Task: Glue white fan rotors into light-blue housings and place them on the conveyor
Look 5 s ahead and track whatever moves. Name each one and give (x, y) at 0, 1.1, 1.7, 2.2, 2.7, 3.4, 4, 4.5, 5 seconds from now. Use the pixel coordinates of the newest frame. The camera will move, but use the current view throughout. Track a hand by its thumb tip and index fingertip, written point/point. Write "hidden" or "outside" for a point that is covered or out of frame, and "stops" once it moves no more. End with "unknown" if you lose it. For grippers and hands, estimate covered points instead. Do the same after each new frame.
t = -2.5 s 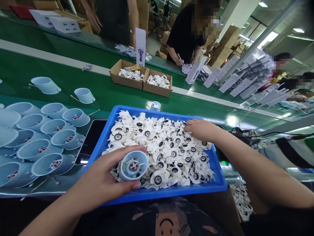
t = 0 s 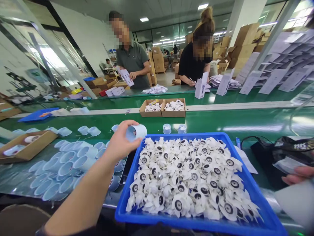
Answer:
light-blue fan housing: (136, 133) (193, 213) (154, 191) (156, 179) (173, 191) (202, 193) (223, 203) (214, 191) (172, 191)
white fan rotor: hidden hidden hidden hidden (221, 179) (207, 193) (220, 211) (209, 191) (177, 189)
left hand: (142, 137)/(138, 124) outside/(202, 195) (165, 205)/(164, 177) (168, 193)/(164, 169) (182, 211)/(181, 175) (203, 204)/(206, 176) (213, 213)/(223, 193) (204, 197)/(217, 177) (180, 200)/(181, 173)

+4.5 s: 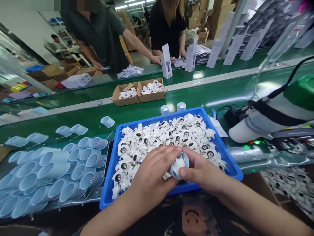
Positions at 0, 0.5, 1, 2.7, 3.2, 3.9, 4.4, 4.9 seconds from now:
white glue bottle with green cap: (272, 113) (272, 113) (272, 113) (272, 113) (250, 110) (211, 104) (211, 112) (222, 139)
light-blue fan housing: (179, 165) (140, 175) (142, 176) (155, 105) (160, 111) stops
light-blue fan housing: (107, 121) (107, 121) (107, 121) (107, 121) (113, 113) (179, 179) (182, 182) (121, 169)
white fan rotor: (180, 165) (151, 170) (157, 170) hidden hidden hidden hidden hidden
left hand: (178, 170)/(185, 151) (156, 178)/(153, 155) (158, 181)/(155, 155) (161, 107)/(158, 102) (120, 112)/(116, 107) (195, 197)/(186, 166) (198, 204)/(191, 168) (133, 178)/(129, 150)
right hand: (179, 172)/(168, 152) (157, 172)/(156, 153) (161, 173)/(154, 166) unknown

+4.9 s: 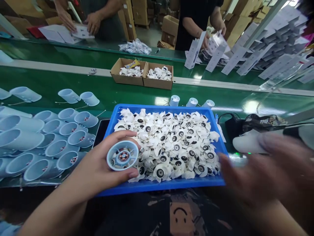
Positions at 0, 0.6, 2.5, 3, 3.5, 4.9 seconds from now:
white glue bottle with green cap: (275, 141) (275, 141) hidden hidden (294, 112) (280, 135)
light-blue fan housing: (123, 155) (128, 159) (173, 102) stops
light-blue fan housing: (89, 99) (89, 99) (89, 99) (110, 80) (189, 165) (142, 152)
left hand: (136, 168)/(135, 136) (141, 170)/(139, 141) (157, 94)/(154, 91) (116, 89)/(109, 78) (177, 177)/(194, 150) (155, 157)/(150, 141)
right hand: (205, 141)/(200, 132) (193, 150)/(189, 149) unknown

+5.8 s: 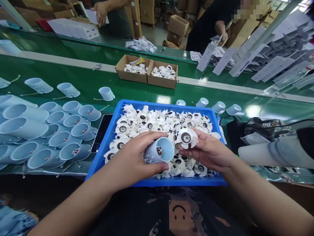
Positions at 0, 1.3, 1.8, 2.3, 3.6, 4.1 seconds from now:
white glue bottle with green cap: (284, 151) (284, 151) (284, 151) (307, 115) (295, 130) (295, 130)
light-blue fan housing: (159, 151) (171, 97) (179, 100) stops
light-blue fan housing: (68, 90) (68, 90) (99, 92) (211, 177) (150, 136) (139, 132)
left hand: (167, 165)/(166, 135) (169, 96)/(163, 94) (102, 107)/(99, 88) (194, 182)/(210, 164) (160, 144)/(154, 128) (154, 139)/(146, 124)

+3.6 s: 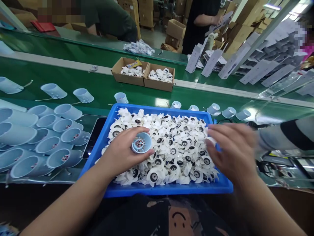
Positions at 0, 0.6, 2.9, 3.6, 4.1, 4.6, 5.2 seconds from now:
white glue bottle with green cap: (287, 138) (287, 138) hidden (269, 133) (272, 139) (274, 149) (274, 149)
light-blue fan housing: (141, 143) (133, 139) (169, 104) stops
light-blue fan housing: (121, 98) (121, 98) (162, 167) (184, 181) (163, 170) (130, 141) (134, 147)
left hand: (153, 150)/(148, 133) (147, 146)/(139, 130) (169, 181)/(174, 154) (192, 196)/(191, 178) (170, 184)/(171, 159) (142, 146)/(137, 133) (144, 155)/(143, 138)

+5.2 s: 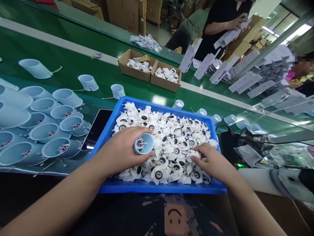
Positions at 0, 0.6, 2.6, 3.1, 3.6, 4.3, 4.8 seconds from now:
white glue bottle with green cap: (282, 184) (282, 184) hidden hidden outside (293, 156) (283, 154)
light-blue fan housing: (143, 144) (139, 139) (188, 106) stops
light-blue fan housing: (118, 91) (118, 91) (133, 87) (130, 153) (202, 195) (195, 189) (136, 141)
left hand: (154, 152)/(151, 135) (151, 145)/(144, 129) (144, 85)/(139, 78) unknown
right hand: (193, 155)/(195, 153) (200, 162)/(193, 156) unknown

